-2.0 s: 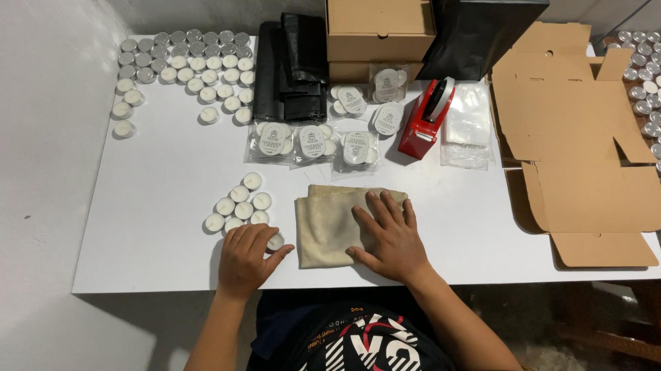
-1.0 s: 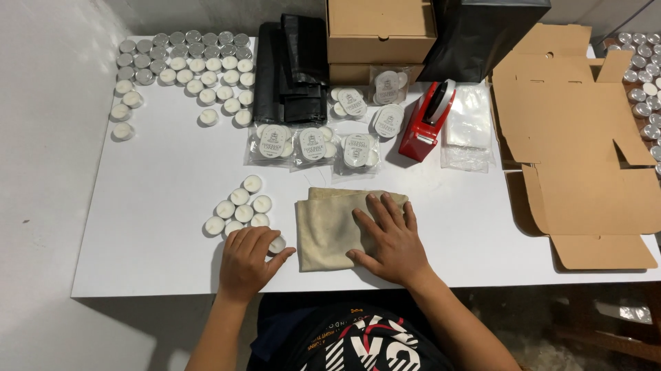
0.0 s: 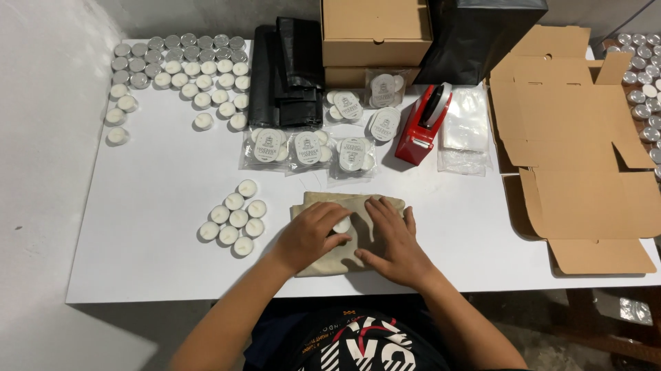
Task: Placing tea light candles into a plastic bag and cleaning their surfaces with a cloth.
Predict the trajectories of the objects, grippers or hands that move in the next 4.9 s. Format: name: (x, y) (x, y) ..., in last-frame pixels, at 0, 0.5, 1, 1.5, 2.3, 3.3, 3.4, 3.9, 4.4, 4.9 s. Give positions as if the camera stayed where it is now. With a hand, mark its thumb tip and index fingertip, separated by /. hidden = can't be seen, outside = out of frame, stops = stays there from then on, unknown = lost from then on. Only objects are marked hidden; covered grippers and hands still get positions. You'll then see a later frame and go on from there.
white tea light candle in metal cup: (340, 224) (343, 221) (364, 201) (351, 225) (362, 204) (357, 214) stops
left hand: (351, 237)/(350, 212) (353, 248)/(342, 196) (355, 253)/(342, 195) (355, 253)/(342, 199) (356, 254)/(343, 199) (356, 256)/(342, 205) stops
right hand: (354, 253)/(364, 204) (339, 230)/(339, 211) (359, 210)/(362, 193) (345, 234)/(346, 216) (358, 211)/(359, 194) (348, 222)/(351, 205) stops

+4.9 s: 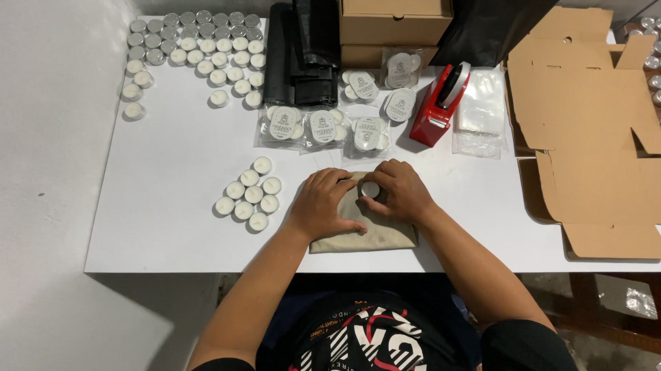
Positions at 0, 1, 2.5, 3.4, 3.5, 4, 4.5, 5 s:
white tea light candle in metal cup: (371, 190) (363, 212) (373, 202) (383, 187) (364, 217) (390, 183) (376, 206) (368, 220)
right hand: (362, 198)/(365, 181) (356, 223)/(351, 205) (369, 213)/(366, 195) (380, 196)/(379, 180) (359, 227)/(356, 212) (387, 191)/(386, 176) (373, 214)/(370, 199) (368, 228)/(362, 211)

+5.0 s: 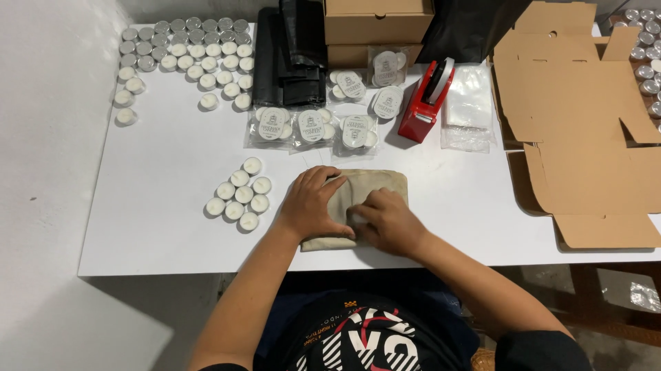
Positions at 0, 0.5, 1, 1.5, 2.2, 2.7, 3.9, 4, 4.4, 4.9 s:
white tea light candle in metal cup: (358, 218) (374, 193) (369, 198) (363, 209) (361, 198) (360, 194) (364, 201) (363, 199) (362, 205) (361, 200)
right hand: (359, 226)/(352, 210) (372, 205)/(371, 185) (364, 205)/(366, 185) (357, 218)/(360, 200) (367, 200)/(362, 193) (365, 206)/(358, 190) (366, 195)/(362, 190) (360, 208)/(362, 189) (366, 199)/(361, 194) (359, 212)/(358, 187)

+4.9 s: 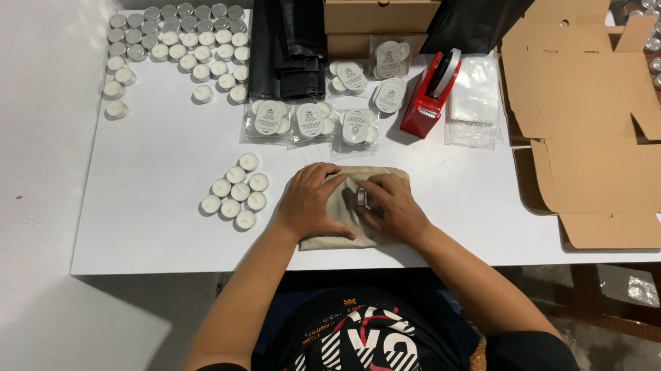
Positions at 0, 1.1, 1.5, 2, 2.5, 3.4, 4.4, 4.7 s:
white tea light candle in metal cup: (362, 197) (363, 198) (363, 205) (365, 208) (364, 210) (373, 188) (368, 195) (363, 198)
right hand: (359, 210)/(358, 184) (360, 207)/(361, 188) (357, 216)/(361, 197) (359, 218)/(356, 203) (358, 222)/(356, 199) (367, 197)/(373, 173) (365, 204)/(367, 185) (364, 208)/(364, 187)

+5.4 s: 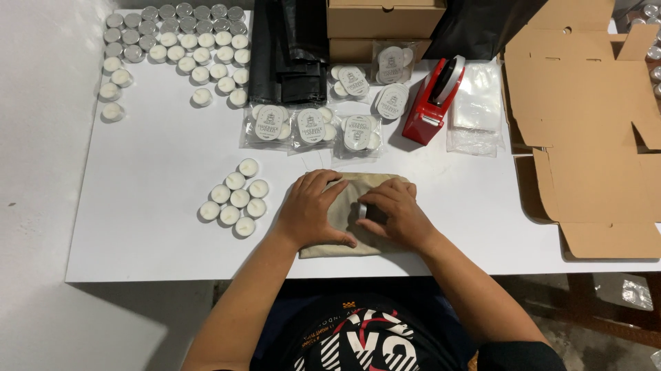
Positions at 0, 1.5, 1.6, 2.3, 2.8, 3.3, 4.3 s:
right hand: (357, 221)/(360, 200) (366, 201)/(364, 191) (359, 210)/(362, 188) (358, 212)/(362, 193) (358, 209)/(361, 189) (357, 212)/(359, 189) (363, 205)/(363, 194)

